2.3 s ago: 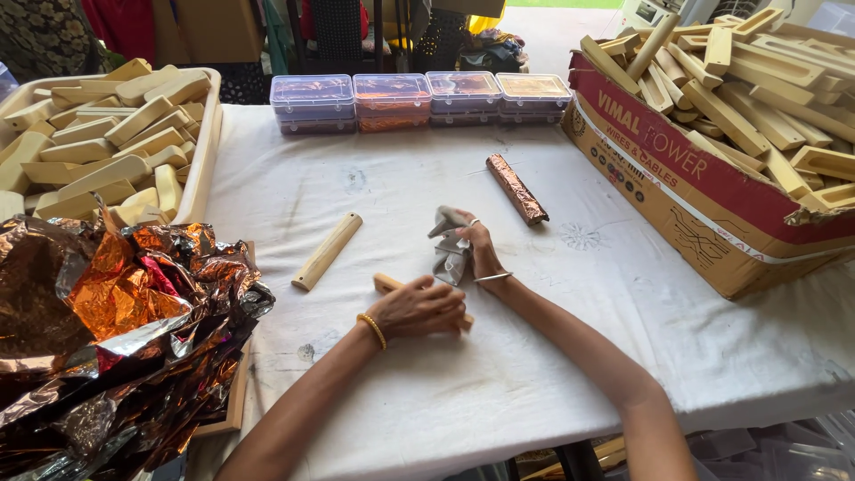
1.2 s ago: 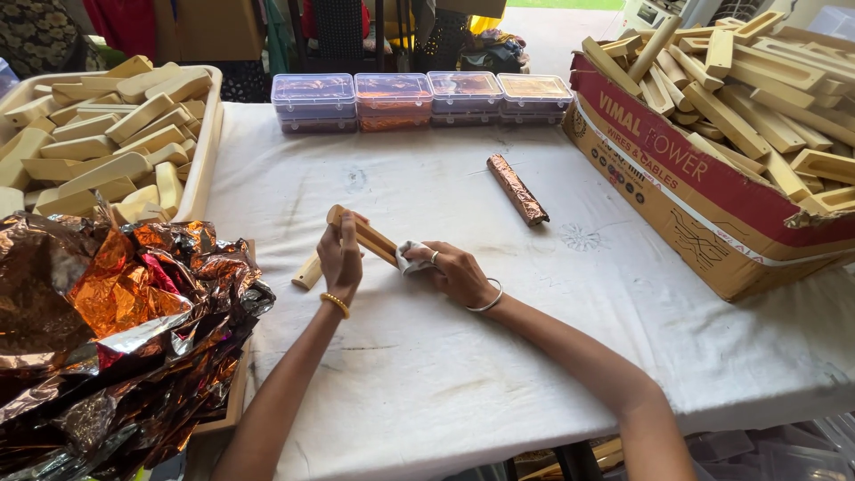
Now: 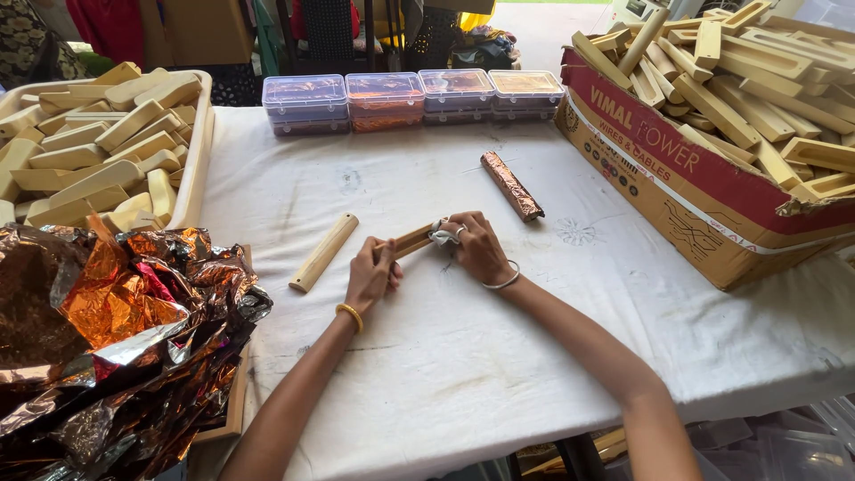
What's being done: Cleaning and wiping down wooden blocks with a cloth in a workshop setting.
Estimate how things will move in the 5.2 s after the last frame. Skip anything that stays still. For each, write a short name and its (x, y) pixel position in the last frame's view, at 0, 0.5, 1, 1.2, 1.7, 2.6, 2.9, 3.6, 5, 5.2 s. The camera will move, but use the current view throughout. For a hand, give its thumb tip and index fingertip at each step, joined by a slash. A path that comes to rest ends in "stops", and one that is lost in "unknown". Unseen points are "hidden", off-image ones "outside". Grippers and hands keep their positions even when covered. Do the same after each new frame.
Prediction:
small grey-white cloth: (445, 234) (424, 249) (424, 250) (443, 241) (438, 242) (442, 251) (422, 256) (445, 238) (437, 249) (412, 258)
left hand: (392, 238)/(392, 254) (390, 236)/(397, 258) (393, 239)/(395, 257) (394, 240)/(395, 256) (394, 238)/(395, 252) (394, 238)/(397, 251) (394, 238)/(397, 249) (407, 245)/(402, 254) (426, 267)/(405, 237) (423, 265)/(407, 238)
right hand: (450, 239)/(441, 225) (433, 246)/(422, 241) (433, 247)/(423, 246) (441, 236)/(439, 230) (440, 248)/(433, 230) (441, 249)/(433, 233) (421, 268)/(415, 245) (449, 241)/(439, 219) (437, 244)/(425, 230) (418, 261)/(404, 251)

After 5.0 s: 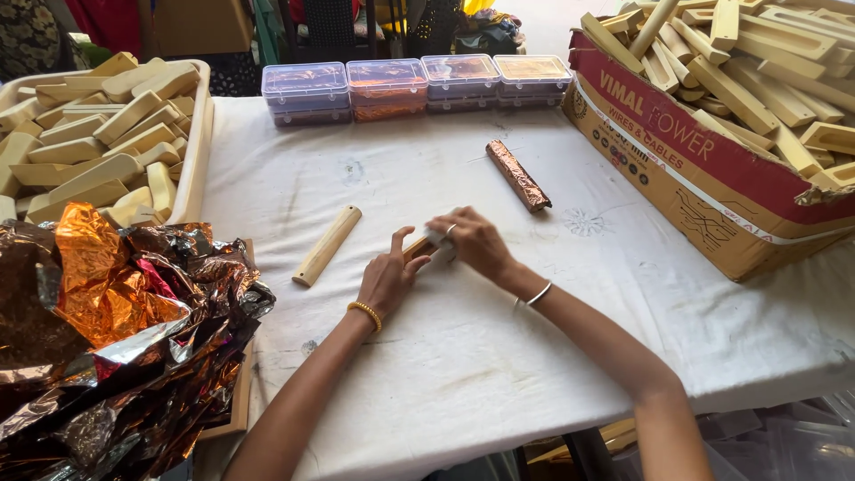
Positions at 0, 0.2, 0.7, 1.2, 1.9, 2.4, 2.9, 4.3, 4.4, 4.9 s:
small grey-white cloth: (441, 242) (416, 250) (457, 227) (435, 242) (434, 230) (447, 241) (460, 222) (439, 244) (432, 251) (445, 238)
left hand: (429, 259)/(408, 229) (427, 258)/(410, 231) (428, 265)/(423, 233) (414, 256)/(408, 222) (431, 262)/(444, 238) (427, 258)/(435, 229) (432, 263)/(425, 226) (409, 256)/(422, 231) (424, 267)/(423, 232) (408, 256)/(423, 231)
right hand: (441, 236)/(429, 223) (422, 254)/(407, 244) (464, 228)/(446, 215) (429, 238)/(420, 237) (430, 253)/(419, 241) (416, 273)/(409, 249) (422, 264)/(430, 221) (431, 254)/(423, 238) (418, 274)/(417, 262) (446, 240)/(438, 228)

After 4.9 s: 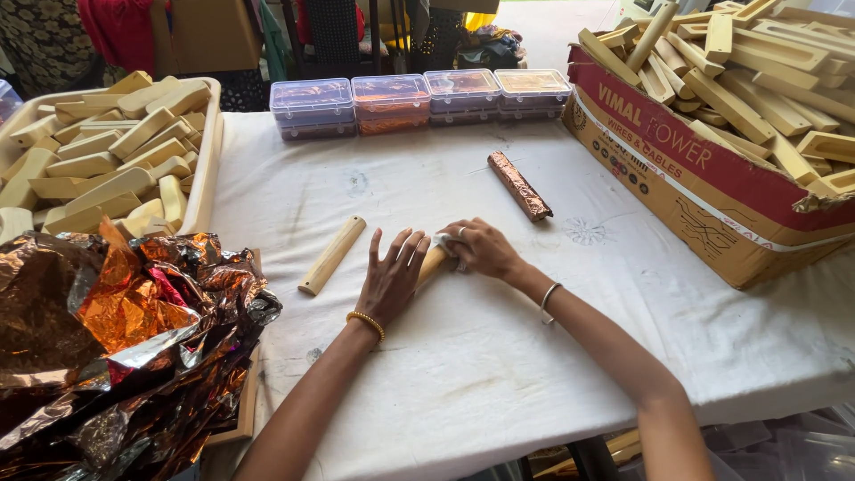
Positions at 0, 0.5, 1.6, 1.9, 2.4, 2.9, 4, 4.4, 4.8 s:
small grey-white cloth: (448, 244) (444, 246) (417, 256) (429, 252) (417, 267) (452, 231) (431, 252) (426, 262) (455, 240)
left hand: (412, 262)/(426, 238) (412, 268)/(425, 237) (414, 275)/(403, 228) (413, 280)/(409, 236) (407, 279)/(408, 235) (428, 261)/(422, 246) (414, 244)/(415, 253) stops
right hand: (449, 246)/(441, 234) (449, 247)/(437, 235) (425, 267)/(414, 243) (433, 258)/(420, 240) (421, 268)/(404, 252) (460, 236)/(448, 212) (438, 249)/(433, 246) (432, 261)/(427, 253) (456, 239)/(454, 229)

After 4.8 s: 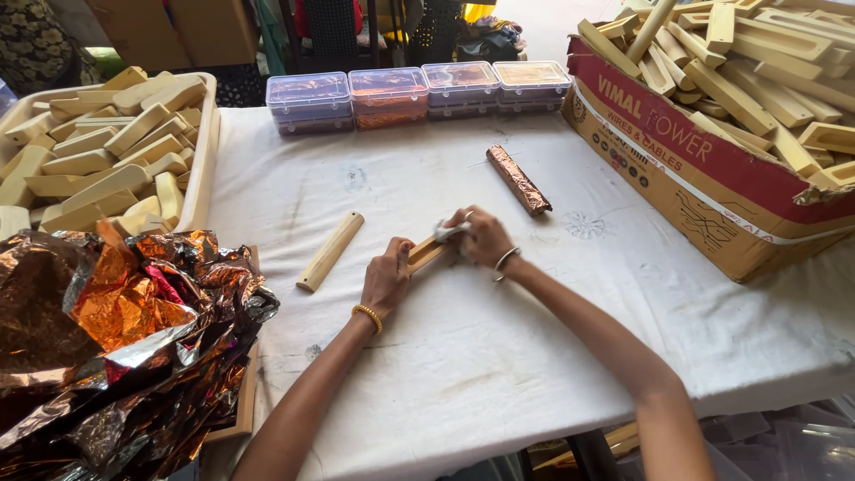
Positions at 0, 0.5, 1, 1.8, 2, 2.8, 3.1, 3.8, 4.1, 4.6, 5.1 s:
grooved wooden block: (427, 251) (438, 245) (430, 232) (417, 232) (417, 237) (402, 240) (401, 237) (425, 238) (436, 242) (445, 249) (441, 241)
small grey-white cloth: (452, 237) (461, 233) (418, 248) (430, 238) (450, 229) (424, 233) (427, 230) (446, 216) (447, 222) (449, 218) (449, 211)
left hand: (408, 242)/(412, 249) (440, 278)/(427, 242) (418, 258)/(415, 245) (411, 244)/(409, 249) (407, 239)/(412, 249) (388, 231)/(399, 246) (387, 231)/(394, 240) (412, 245)/(416, 238) (429, 258)/(427, 249) (443, 273)/(443, 253) (437, 265)/(432, 252)
right hand: (453, 235)/(450, 225) (462, 229)/(459, 214) (424, 254)/(414, 230) (437, 239)/(426, 218) (454, 226)/(450, 213) (438, 244)/(419, 218) (441, 243)/(428, 218) (466, 210)/(451, 201) (475, 208)/(456, 205) stops

